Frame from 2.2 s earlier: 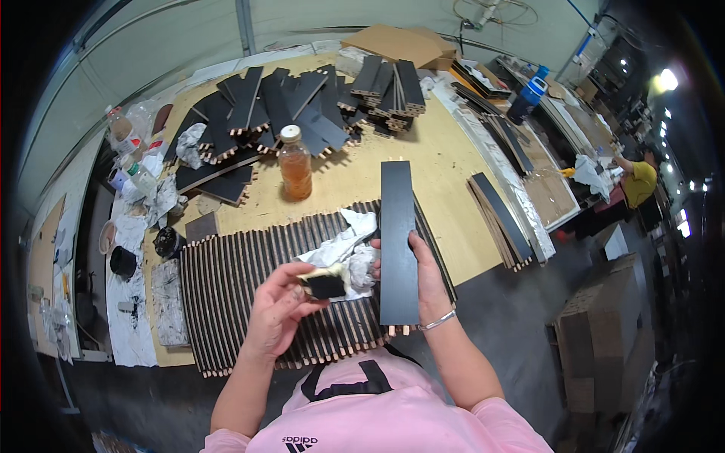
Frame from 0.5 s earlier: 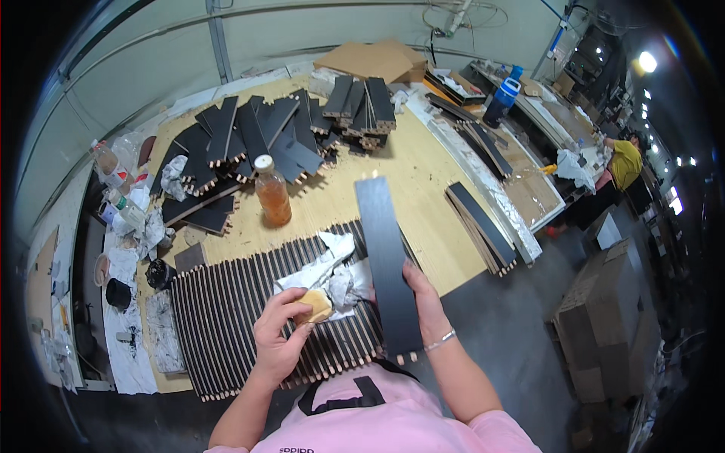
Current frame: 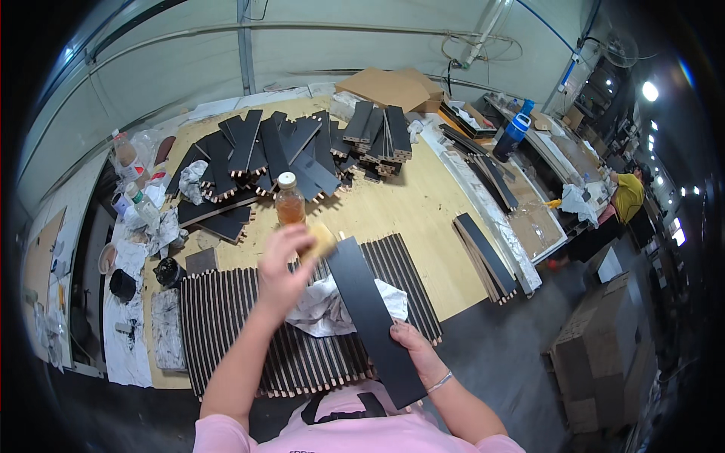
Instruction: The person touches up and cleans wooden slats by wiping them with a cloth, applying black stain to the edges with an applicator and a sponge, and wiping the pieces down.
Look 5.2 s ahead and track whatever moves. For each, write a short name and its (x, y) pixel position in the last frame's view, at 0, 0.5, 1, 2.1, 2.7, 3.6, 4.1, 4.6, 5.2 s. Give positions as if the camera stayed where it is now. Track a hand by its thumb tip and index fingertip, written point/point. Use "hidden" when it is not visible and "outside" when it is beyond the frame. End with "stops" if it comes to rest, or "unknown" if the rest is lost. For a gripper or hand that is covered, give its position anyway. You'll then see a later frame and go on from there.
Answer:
black wooden slat: (375, 320) (410, 281) (367, 315) (393, 296) (390, 309) (405, 296) (529, 272) (536, 259) (534, 250)
yellow sponge with black stain: (316, 242) (393, 372) (375, 314) (162, 327) stops
white cloth rag: (336, 306) (336, 306) (336, 306) (331, 292) (335, 223) (366, 374) (501, 306) (512, 299) (516, 324)
left hand: (313, 260)/(311, 240) (383, 383)/(390, 371) (365, 332)/(366, 314) (348, 314)/(347, 280) (330, 231)/(338, 217) (371, 352)/(378, 337) (483, 335)/(498, 321) (498, 329)/(513, 310) (497, 337)/(500, 322)
right hand: (388, 330)/(369, 322) (417, 283)/(407, 281) (364, 330)/(337, 330) (407, 300)/(397, 292) (401, 312)/(396, 316) (421, 356)/(433, 345) (502, 279)/(493, 274) (511, 266)/(502, 265) (517, 261)/(512, 251)

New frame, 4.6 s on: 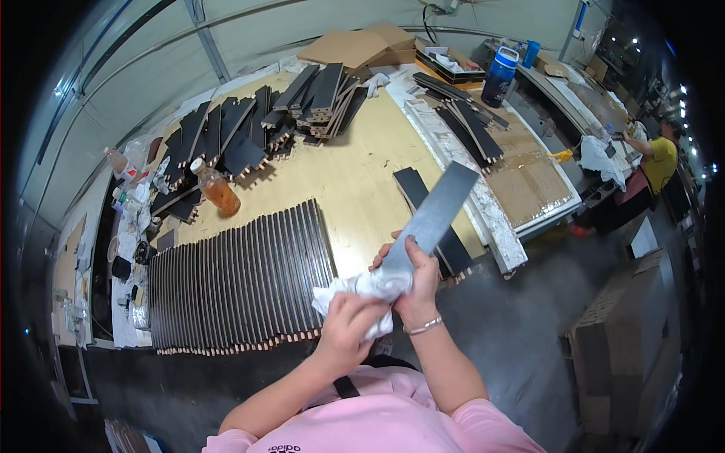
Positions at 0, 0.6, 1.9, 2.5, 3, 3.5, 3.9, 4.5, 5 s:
black wooden slat: (424, 232) (449, 216) (425, 200) (445, 215) stops
white cloth rag: (362, 294) (377, 333) (343, 316) (362, 288) (367, 291) (378, 245) (350, 271) (277, 235) (300, 217)
black wooden slat: hidden hidden hidden hidden (331, 242) (338, 251) (376, 243) (329, 275) (328, 285)
left hand: (367, 330)/(385, 308) (366, 340)/(370, 320) (330, 322)/(329, 305) (331, 297)/(325, 278) (332, 304)/(331, 273) (356, 246)/(347, 219) (329, 272)/(321, 246) (272, 234)/(269, 219) (287, 239)/(289, 220)
right hand: (406, 240)/(397, 238) (437, 232)/(436, 216) (420, 221)/(440, 199) (381, 236)/(393, 209) (323, 266)/(331, 259) (353, 257)/(337, 258) (387, 241)/(376, 234) (353, 277)/(337, 261) (343, 280)/(329, 266)

